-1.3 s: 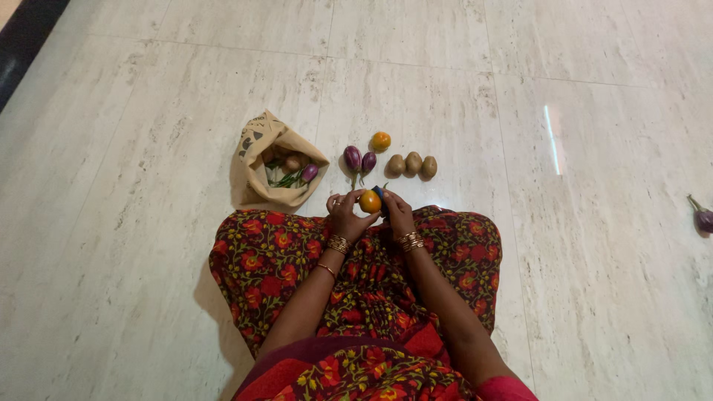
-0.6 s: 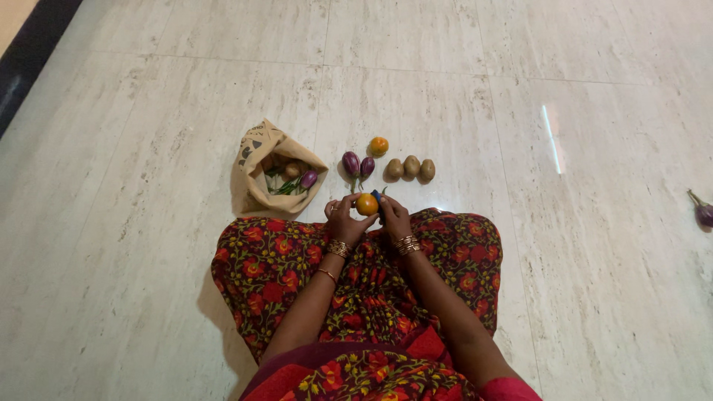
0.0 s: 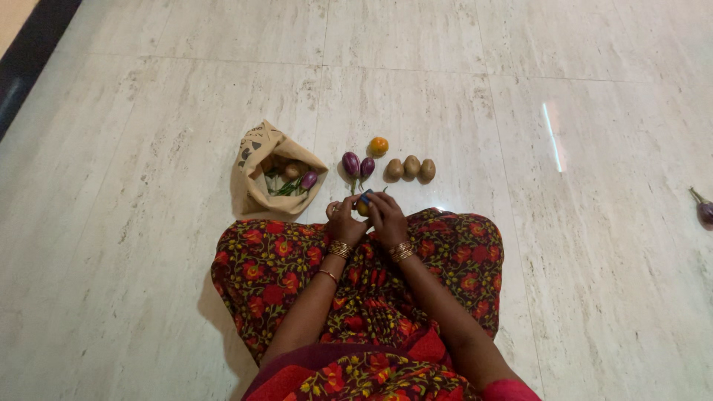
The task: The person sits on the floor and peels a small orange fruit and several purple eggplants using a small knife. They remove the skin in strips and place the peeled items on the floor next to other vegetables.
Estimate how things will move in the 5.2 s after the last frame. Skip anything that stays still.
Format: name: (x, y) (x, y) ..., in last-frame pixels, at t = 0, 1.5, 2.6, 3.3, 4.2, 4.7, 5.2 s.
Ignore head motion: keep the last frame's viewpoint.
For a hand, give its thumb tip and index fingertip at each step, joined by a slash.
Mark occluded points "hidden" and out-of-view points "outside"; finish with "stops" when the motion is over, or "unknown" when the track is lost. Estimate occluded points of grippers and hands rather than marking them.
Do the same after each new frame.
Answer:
orange tomato: (363, 207) (355, 203) (368, 207) (363, 207) (376, 213) (355, 203) (357, 207)
small blue tool: (365, 199) (360, 199) (377, 198) (371, 197) (381, 200) (364, 201) (366, 202)
right hand: (372, 205)/(370, 195) (364, 215)/(361, 200) (383, 203)/(380, 194) (375, 208)/(373, 197) (388, 201)/(381, 197) (368, 215)/(365, 203) (370, 212)/(369, 200)

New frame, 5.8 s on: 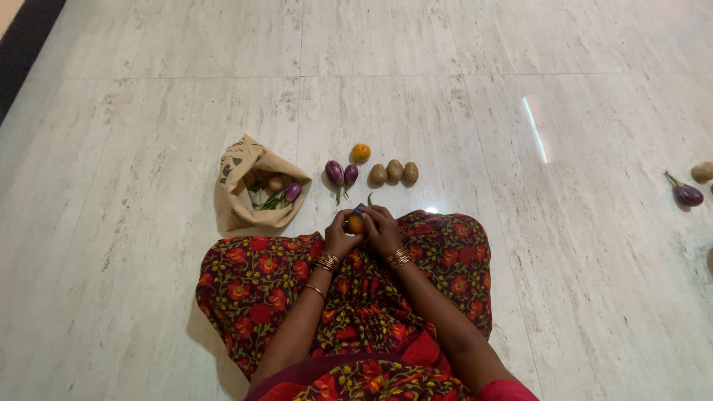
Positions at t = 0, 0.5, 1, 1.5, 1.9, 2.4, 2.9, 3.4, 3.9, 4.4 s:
orange tomato: (354, 224) (350, 219) (343, 213) (358, 219) (341, 209) (355, 218) (346, 214) (356, 219) (358, 214) (345, 214)
small blue tool: (360, 209) (358, 209) (351, 214) (363, 209) (344, 212) (353, 208) (354, 208) (355, 207) (366, 203) (352, 213)
left hand: (365, 230)/(353, 210) (362, 226)/(349, 208) (354, 220)/(342, 201) (366, 229)/(353, 208) (350, 218)/(334, 201) (365, 225)/(350, 206) (358, 220)/(338, 204) (367, 225)/(351, 208) (369, 224)/(350, 206) (358, 219)/(338, 209)
right hand: (365, 215)/(362, 207) (364, 216)/(362, 207) (351, 226)/(349, 215) (369, 212)/(365, 205) (347, 228)/(343, 215) (359, 213)/(356, 203) (359, 213)/(356, 203) (359, 216)/(357, 205) (372, 206)/(366, 200) (355, 225)/(353, 212)

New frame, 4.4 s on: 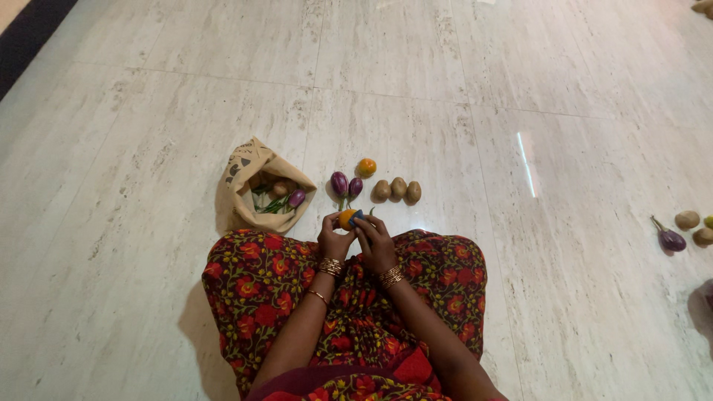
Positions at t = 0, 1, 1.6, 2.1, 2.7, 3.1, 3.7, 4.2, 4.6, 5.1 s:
orange tomato: (348, 219) (354, 217) (355, 218) (370, 225) (353, 215) (374, 224) (369, 174) (366, 158) (357, 152) (360, 156)
small blue tool: (356, 218) (364, 218) (366, 213) (375, 214) (364, 213) (394, 208) (404, 212) (401, 211) stops
left hand: (359, 226)/(340, 214) (364, 225)/(347, 212) (365, 225)/(350, 208) (376, 238)/(366, 214) (363, 223)/(347, 208) (380, 235)/(367, 215) (377, 184)/(360, 170) (372, 164)/(355, 154) (364, 158)/(345, 154) (367, 162)/(347, 154)
right hand: (359, 231)/(358, 218) (366, 227)/(366, 216) (365, 224)/(365, 214) (383, 215)/(377, 211) (366, 223)/(366, 212) (397, 211)/(395, 206) (409, 216)/(406, 211) stops

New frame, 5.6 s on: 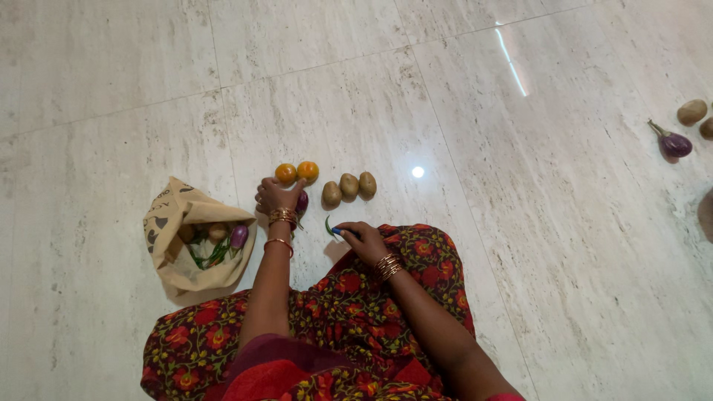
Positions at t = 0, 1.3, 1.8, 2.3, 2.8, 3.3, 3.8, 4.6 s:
small blue tool: (336, 231) (342, 227) (342, 227) (343, 227) (344, 226) (343, 221) (301, 246) (297, 249)
light purple eggplant: (238, 236) (238, 236) (238, 236) (245, 225) (202, 225) (241, 223) (302, 228) (301, 230)
small dark purple eggplant: (303, 200) (296, 219) stops
left hand: (305, 183)/(276, 183) (307, 223)/(291, 214) (306, 226)/(279, 209) (248, 233)/(236, 219) (212, 222)/(196, 225) (238, 226)/(248, 223) (299, 235)/(309, 236) (294, 235)/(305, 242)
right hand: (342, 233)/(339, 227) (348, 229)/(345, 223) (347, 230)/(345, 223) (348, 230)/(346, 223) (350, 229)/(349, 221) (347, 224)/(345, 217) (316, 261)/(302, 253) (310, 265)/(296, 259)

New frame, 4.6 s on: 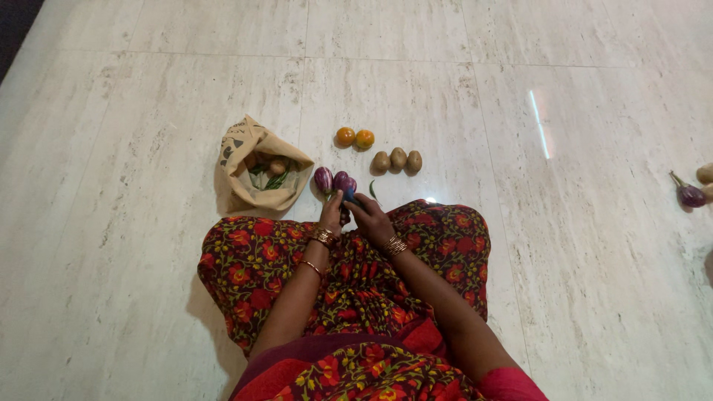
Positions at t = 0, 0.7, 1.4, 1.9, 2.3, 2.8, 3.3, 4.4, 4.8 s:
small blue tool: (349, 194) (354, 193) (362, 194) (374, 184) (348, 195) (370, 182) (374, 180) (355, 192) (377, 176)
light purple eggplant: (348, 186) (360, 187) (365, 199) (371, 196) (357, 184) (365, 192) (366, 193) (357, 181) (364, 188)
left hand: (340, 190)/(346, 200) (351, 197)/(360, 198) (364, 206)/(362, 192) (370, 206)/(367, 190) (354, 199)/(349, 180) (368, 204)/(361, 182) (367, 205)/(361, 184) (359, 202)/(352, 179) (366, 203)/(357, 181)
right hand: (356, 212)/(347, 201) (359, 211)/(352, 200) (370, 206)/(362, 194) (381, 198)/(375, 185) (355, 209)/(347, 197) (377, 196)/(371, 183) (379, 191)/(375, 181) (363, 208)/(355, 199) (383, 187)/(378, 177)

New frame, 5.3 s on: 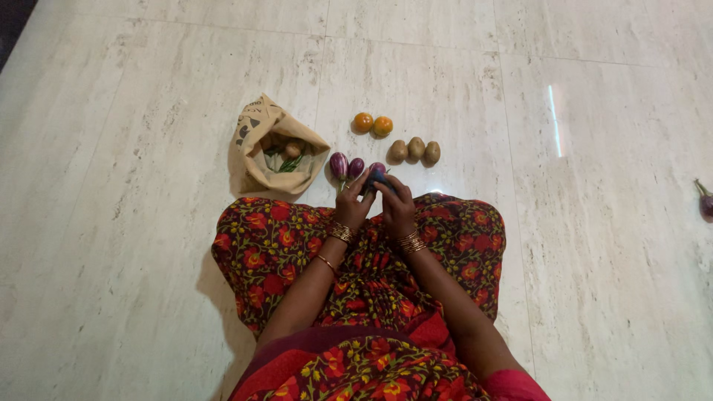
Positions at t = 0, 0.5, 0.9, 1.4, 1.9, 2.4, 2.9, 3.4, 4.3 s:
small blue tool: (377, 178) (368, 181) (390, 172) (366, 180) (389, 169) (371, 183) (380, 175) (384, 174) (391, 174)
light purple eggplant: (377, 170) (377, 174) (381, 183) (369, 175) (380, 187) (369, 174) (372, 187) (375, 187) (383, 192)
left hand: (375, 190)/(369, 167) (372, 191)/(366, 171) (382, 195)/(373, 175) (356, 184)/(363, 182) (373, 194)/(376, 190) (356, 185)/(362, 180) (367, 191)/(376, 189) (367, 190)/(374, 190) (378, 195)/(381, 187)
right hand: (384, 192)/(378, 181) (377, 201)/(368, 190) (397, 185)/(393, 174) (376, 202)/(366, 187) (395, 185)/(392, 173) (380, 199)/(373, 188) (386, 192)/(381, 181) (391, 192)/(385, 178) (396, 188)/(393, 175)

